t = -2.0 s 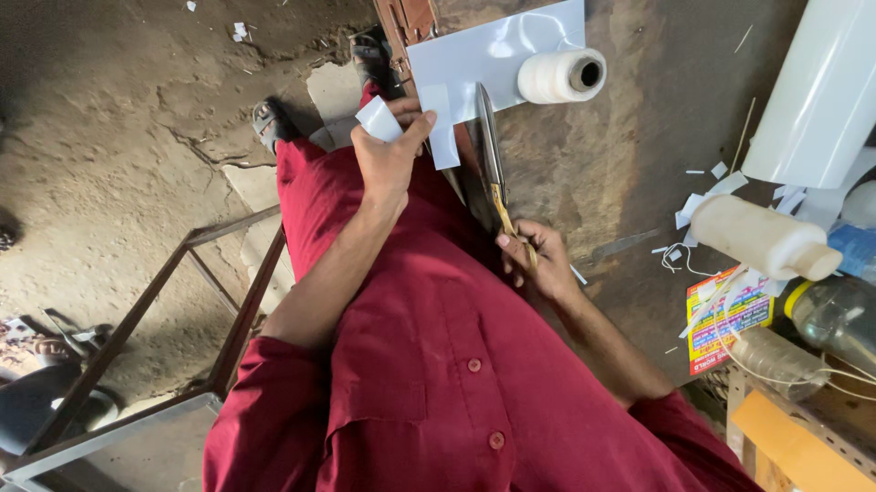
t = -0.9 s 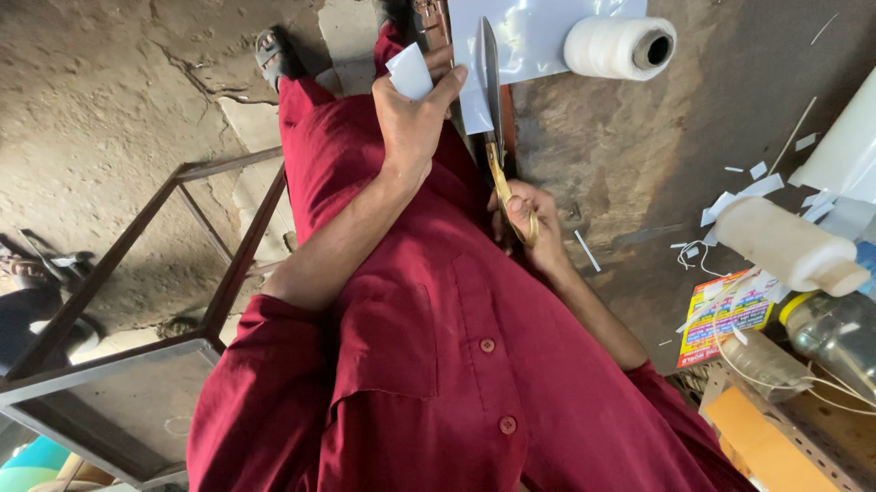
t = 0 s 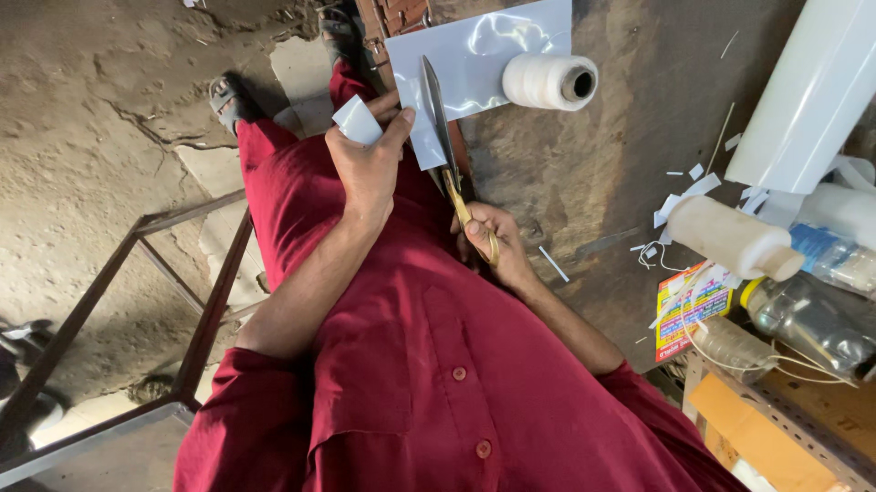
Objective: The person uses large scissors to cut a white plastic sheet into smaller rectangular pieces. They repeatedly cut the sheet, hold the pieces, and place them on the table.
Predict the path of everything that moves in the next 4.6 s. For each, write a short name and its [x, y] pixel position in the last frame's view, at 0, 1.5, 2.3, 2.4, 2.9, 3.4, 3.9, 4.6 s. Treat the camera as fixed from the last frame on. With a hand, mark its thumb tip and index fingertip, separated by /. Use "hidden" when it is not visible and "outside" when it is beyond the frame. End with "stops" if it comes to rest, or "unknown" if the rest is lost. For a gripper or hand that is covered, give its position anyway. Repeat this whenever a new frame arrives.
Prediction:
large brass-handled scissors: [449, 171] [458, 174] [456, 157] [456, 157] [460, 157] [462, 157] [481, 106] [488, 102]
white plastic sheet: [479, 61] [475, 88] [470, 85] [470, 84] [469, 86] [496, 77] stops
stack of white plastic strips: [357, 122] [368, 124] [363, 101] [364, 100] [366, 103] [361, 109] [392, 149] [400, 155]
single white plastic strip: [423, 126] [428, 130] [423, 107] [422, 107] [427, 109] [423, 116] [429, 169] [438, 159]
left hand: [411, 110]/[405, 90] [415, 113]/[407, 93] [406, 85]/[407, 80] [406, 85]/[408, 80] [407, 85]/[412, 90] [409, 91]/[409, 91] [426, 152]/[429, 121] [418, 144]/[438, 129]
right hand: [472, 224]/[456, 233] [455, 234]/[465, 238] [474, 212]/[464, 221] [469, 212]/[463, 222] [453, 220]/[465, 226] [457, 213]/[468, 223] [435, 188]/[452, 162] [443, 179]/[461, 161]

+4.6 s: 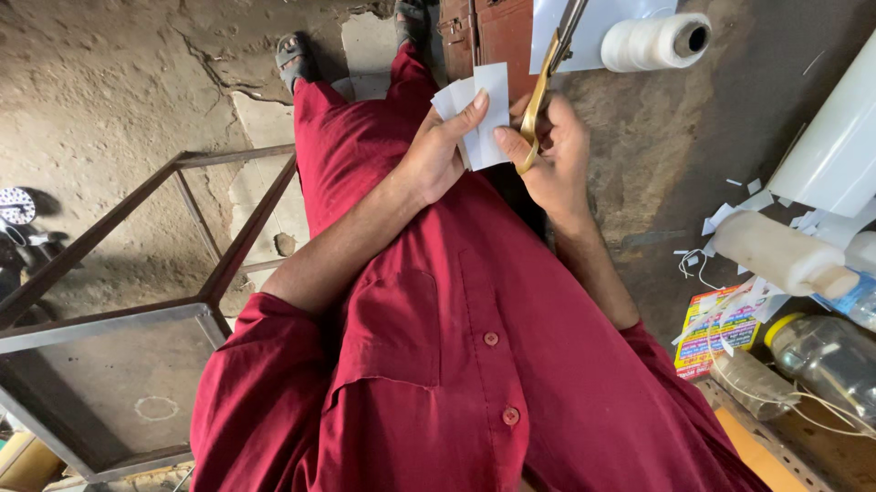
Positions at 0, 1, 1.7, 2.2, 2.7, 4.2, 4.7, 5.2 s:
large brass-handled scissors: [553, 57] [542, 126] [553, 141] [550, 161] [512, 173] [503, 155] [501, 134] [503, 129]
white plastic sheet: [591, 27] [591, 27] [551, 50] [541, 52] [542, 60] [540, 64] [546, 25] [543, 41]
stack of white plastic strips: [454, 107] [451, 90] [442, 77] [429, 79] [429, 81] [431, 67] [424, 54] [427, 65]
single white plastic strip: [491, 112] [494, 103] [497, 84] [484, 85] [484, 91] [483, 82] [478, 51] [480, 60]
left hand: [475, 96]/[494, 88] [494, 91]/[490, 90] [491, 79]/[483, 71] [481, 81]/[473, 75] [480, 81]/[473, 76] [477, 59]/[471, 59] [474, 40]/[469, 25] [472, 53]/[468, 36]
right hand: [496, 128]/[515, 114] [528, 184]/[525, 192] [533, 196]/[532, 208] [543, 215]/[540, 227] [541, 230]/[516, 235] [495, 211]/[501, 218] [505, 187]/[499, 200] [504, 184]/[500, 196]

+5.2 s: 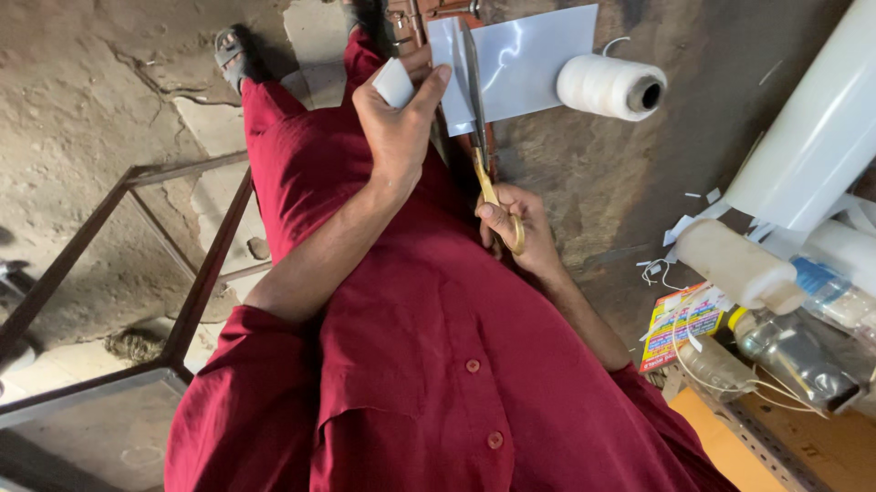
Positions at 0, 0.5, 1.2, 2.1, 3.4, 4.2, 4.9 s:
large brass-handled scissors: [480, 146] [483, 150] [515, 133] [524, 86] [508, 167] [482, 169] [479, 169]
white plastic sheet: [520, 66] [522, 70] [556, 46] [556, 46] [517, 54] [505, 70] [505, 82]
stack of white plastic strips: [393, 83] [399, 85] [396, 93] [413, 156] [402, 98] [395, 102] [397, 106]
single white plastic strip: [452, 77] [458, 87] [458, 89] [447, 133] [464, 107] [457, 116] [459, 122]
left hand: [443, 70]/[437, 49] [448, 73]/[441, 49] [450, 89]/[436, 62] [387, 105]/[429, 99] [456, 98]/[448, 87] [449, 101]/[442, 98] [451, 108]/[445, 102]
right hand: [484, 206]/[480, 215] [473, 212]/[481, 219] [487, 205]/[493, 196] [464, 157]/[483, 138] [502, 230]/[499, 238] [504, 231]/[481, 235] [481, 227]/[480, 235]

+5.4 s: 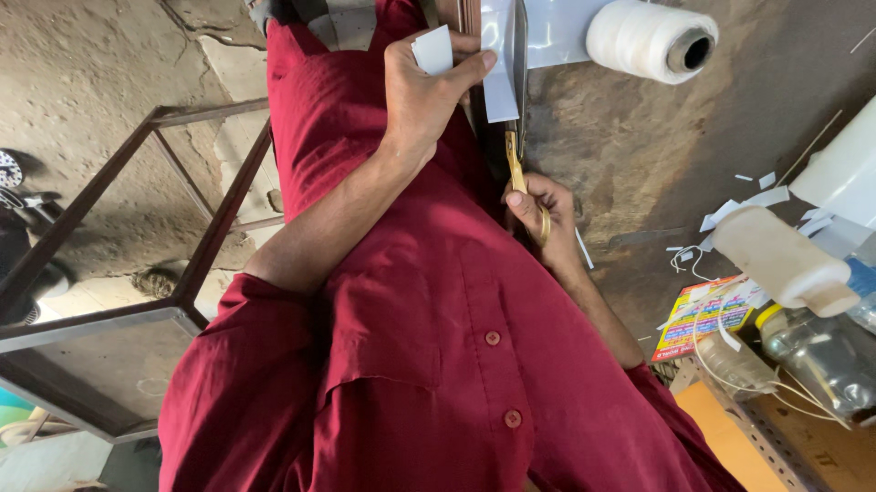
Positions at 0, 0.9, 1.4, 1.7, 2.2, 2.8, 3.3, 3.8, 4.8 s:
large brass-handled scissors: [516, 130] [515, 133] [518, 124] [519, 114] [520, 115] [521, 109] [532, 91] [566, 58] [574, 73]
white plastic sheet: [554, 30] [548, 39] [548, 39] [546, 39] [540, 34] [573, 20] stops
stack of white plastic strips: [433, 51] [436, 27] [434, 34] [435, 37] [432, 37] [430, 32] [426, 27] [446, 118] [428, 135]
single white plastic strip: [498, 74] [497, 51] [500, 53] [500, 56] [501, 56] [502, 48] [499, 47] [486, 131] [498, 143]
left hand: [491, 53]/[485, 48] [489, 7]/[472, 17] [486, 13]/[480, 34] [488, 16]/[481, 37] [486, 17]/[477, 31] [488, 13]/[484, 21] [494, 20]/[488, 13] [485, 95]/[502, 73] [442, 89]/[446, 30]
right hand: [511, 195]/[508, 202] [500, 199]/[507, 210] [516, 186]/[510, 195] [519, 176]/[510, 184] [499, 179]/[511, 190] [506, 165]/[514, 186] [513, 156]/[518, 167] [487, 147]/[515, 115] [497, 156]/[522, 140]

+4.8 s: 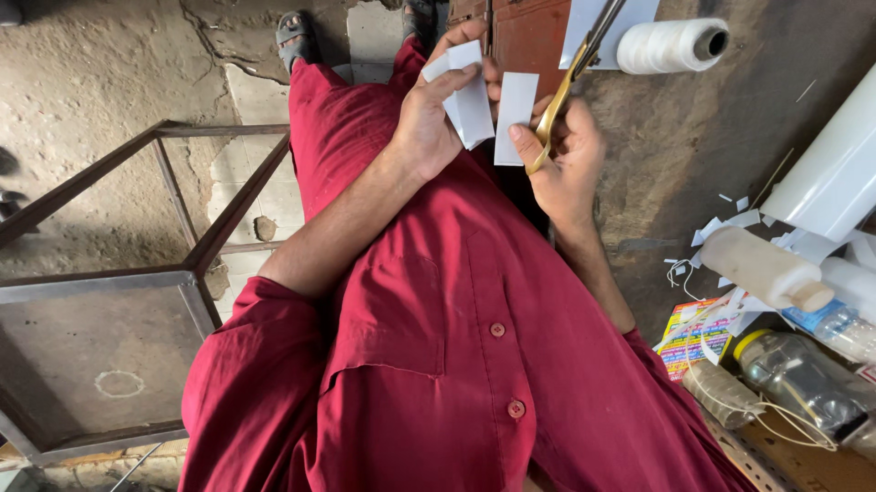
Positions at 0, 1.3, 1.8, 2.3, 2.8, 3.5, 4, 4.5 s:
large brass-handled scissors: [580, 57] [653, 233] [871, 292] [853, 305] [837, 316] [641, 154] [513, 148] [502, 145]
white plastic sheet: [609, 30] [609, 30] [609, 30] [609, 30] [609, 30] [609, 30] [609, 30] [512, 26]
stack of white plastic strips: [463, 96] [657, 175] [682, 185] [695, 182] [691, 187] [654, 246] stops
single white plastic strip: [516, 118] [644, 260] [873, 259] [846, 271] [823, 281] [579, 184] [467, 89] [476, 74]
white plastic bottle: [762, 268] [762, 268] [758, 234] [743, 235] [730, 237] [709, 284] stops
left hand: [473, 68]/[480, 24] [671, 168]/[720, 138] [703, 180]/[726, 163] [715, 173]/[737, 162] [712, 178]/[741, 164] [588, 166]/[600, 156] [462, 83]/[462, 73] [471, 66]/[465, 49]
right hand: [515, 128]/[536, 116] [617, 282]/[653, 259] [866, 261]/outside unknown

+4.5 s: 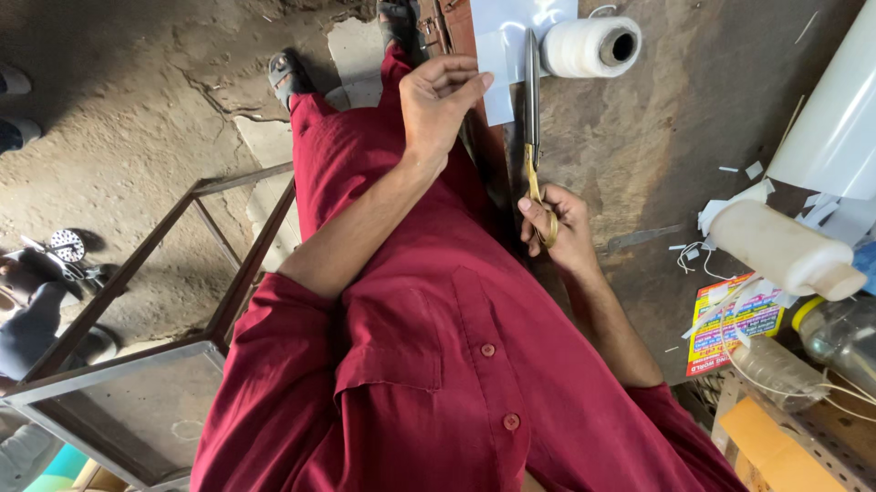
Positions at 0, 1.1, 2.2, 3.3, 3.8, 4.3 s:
large brass-handled scissors: [531, 144] [500, 146] [501, 143] [505, 132] [511, 128] [513, 117]
white plastic sheet: [520, 36] [503, 59] [501, 67] [502, 72] [515, 57] [517, 11]
single white plastic strip: [494, 82] [478, 89] [474, 78] [482, 85] [486, 75] [434, 82]
left hand: [487, 76]/[479, 61] [468, 82]/[465, 77] [458, 51]/[461, 59] [463, 56]/[462, 71] [470, 53]/[469, 51] [425, 78]/[432, 40]
right hand: [524, 199]/[525, 210] [525, 191]/[504, 207] [512, 188]/[503, 201] [499, 188]/[507, 197] [499, 178]/[506, 183] [521, 173]/[545, 171]

